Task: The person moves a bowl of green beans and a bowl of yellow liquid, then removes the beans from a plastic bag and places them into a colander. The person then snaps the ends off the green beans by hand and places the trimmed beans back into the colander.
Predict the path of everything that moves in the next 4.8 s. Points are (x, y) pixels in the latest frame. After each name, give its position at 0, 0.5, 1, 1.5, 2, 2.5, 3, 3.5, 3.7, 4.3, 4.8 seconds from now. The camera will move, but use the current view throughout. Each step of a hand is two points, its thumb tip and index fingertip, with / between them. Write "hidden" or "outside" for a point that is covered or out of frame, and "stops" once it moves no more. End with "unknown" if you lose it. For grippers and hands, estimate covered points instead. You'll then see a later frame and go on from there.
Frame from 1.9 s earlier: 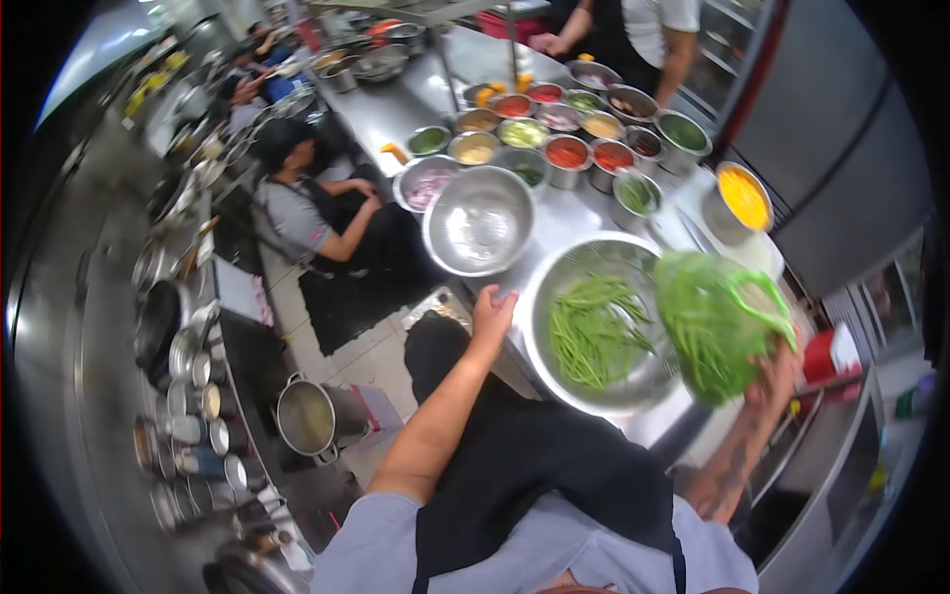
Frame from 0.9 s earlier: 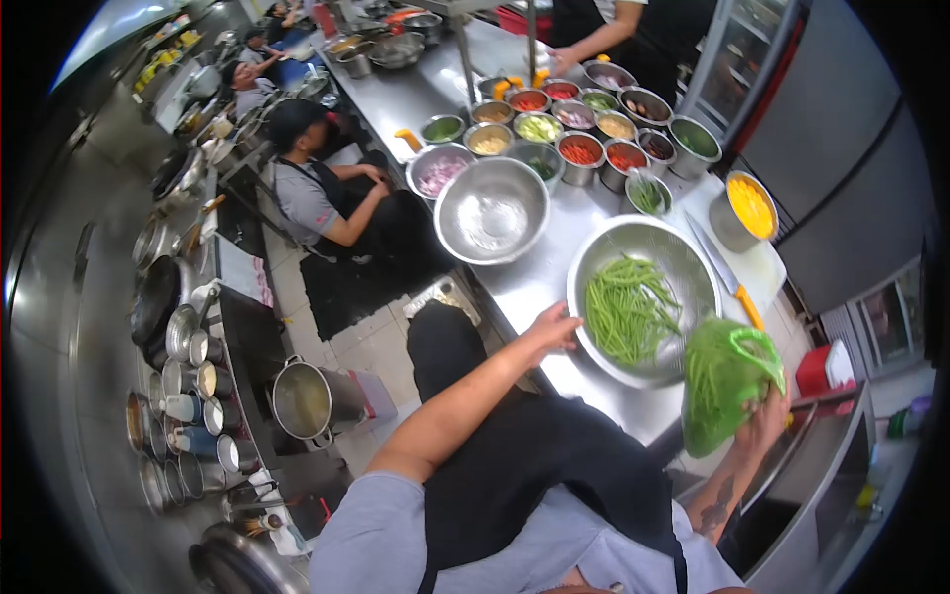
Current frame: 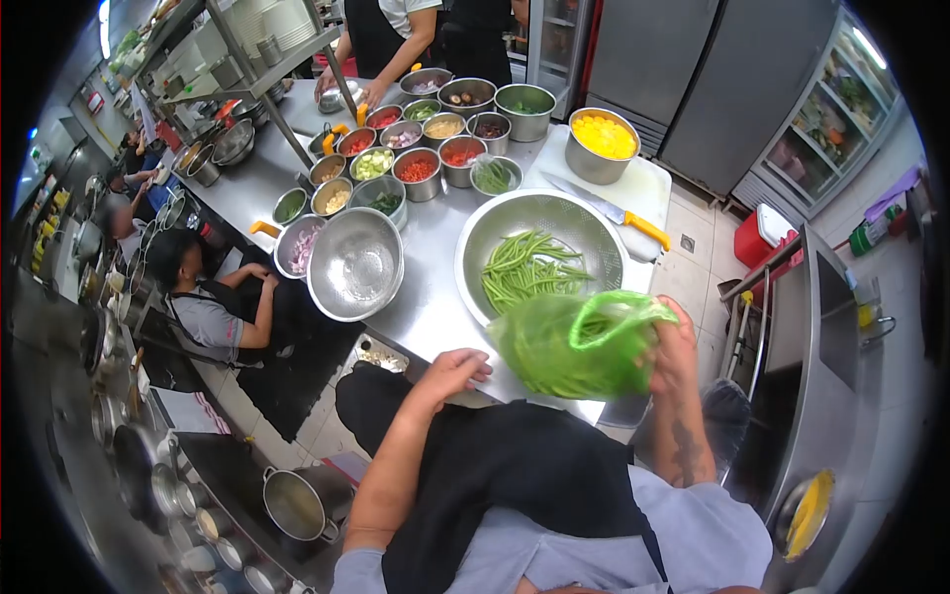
green plastic bag of beans: (576, 346) (625, 369) (552, 384) (548, 382) (529, 386) (534, 376) (555, 372) (555, 374) (555, 380) (540, 373) (552, 371)
left hand: (482, 358)/(489, 358) (552, 403)/(549, 363) (529, 402)/(528, 351) (537, 371)/(533, 361) (515, 339)/(524, 339) (490, 341)/(486, 332) (517, 367)/(502, 335) (508, 341)/(519, 336) (504, 358)/(511, 345) (484, 348)/(485, 340) (506, 360)/(503, 338)
right hand: (645, 309)/(640, 308) (660, 343)/(655, 336) (584, 362)/(576, 365) (573, 362)/(579, 370) (553, 372)/(548, 362) (585, 363)/(596, 337) (602, 336)/(596, 335) (621, 337)/(617, 331) (627, 342)/(627, 336) (597, 363)/(592, 352) (607, 347)/(607, 335)

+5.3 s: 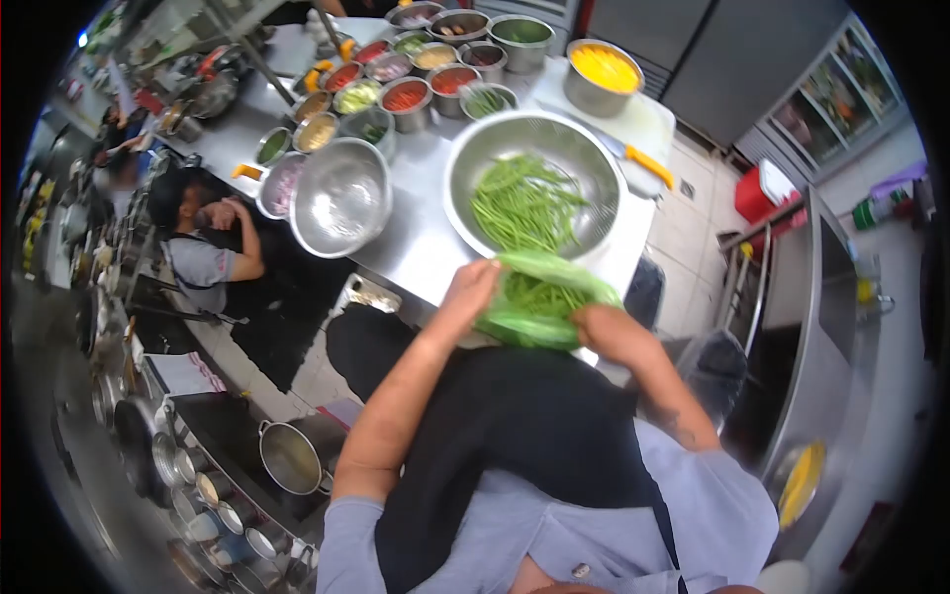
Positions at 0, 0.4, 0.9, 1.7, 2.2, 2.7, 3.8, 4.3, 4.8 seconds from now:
small bunch of green beans: hidden hidden hidden hidden hidden (553, 278) (594, 265) (581, 272) (581, 272)
left hand: (498, 265)/(507, 269) (533, 295)/(535, 285) (520, 301)/(517, 297) (537, 289)/(538, 288) (525, 294)/(523, 296) (542, 287)/(544, 275) (563, 309)/(560, 296) (547, 294)/(547, 299) (569, 302)/(570, 303)
right hand: (585, 332)/(584, 332) (551, 300)/(538, 287) (545, 311)/(540, 285) (543, 307)/(538, 298) (554, 306)/(552, 297) (565, 289)/(560, 280) (600, 243)/(587, 239) (588, 251)/(576, 245) (599, 243)/(586, 241)

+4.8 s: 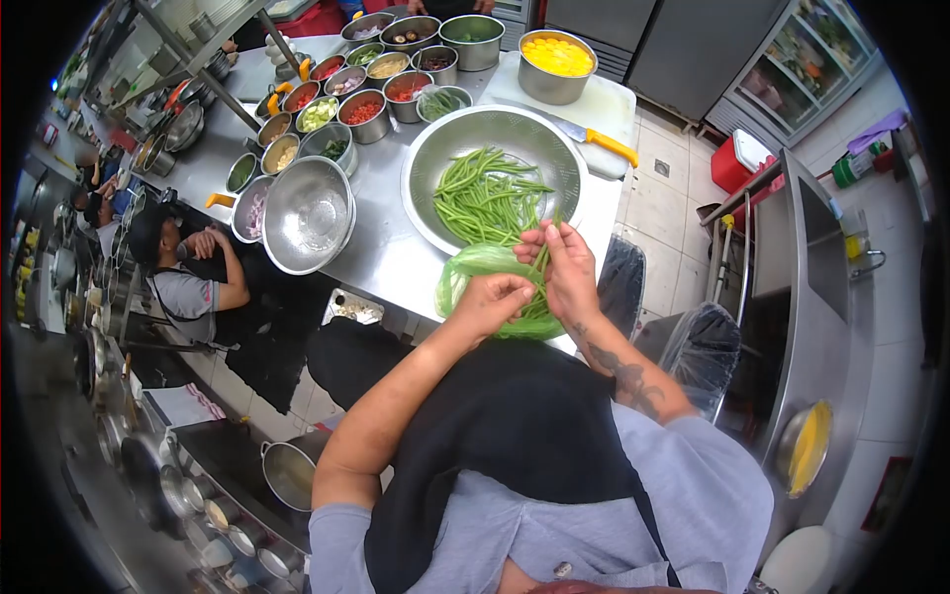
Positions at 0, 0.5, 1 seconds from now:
small bunch of green beans: (540, 258) (544, 267) (527, 188)
right hand: (554, 228)/(541, 227) (558, 236)/(545, 236) (547, 179)/(538, 165)

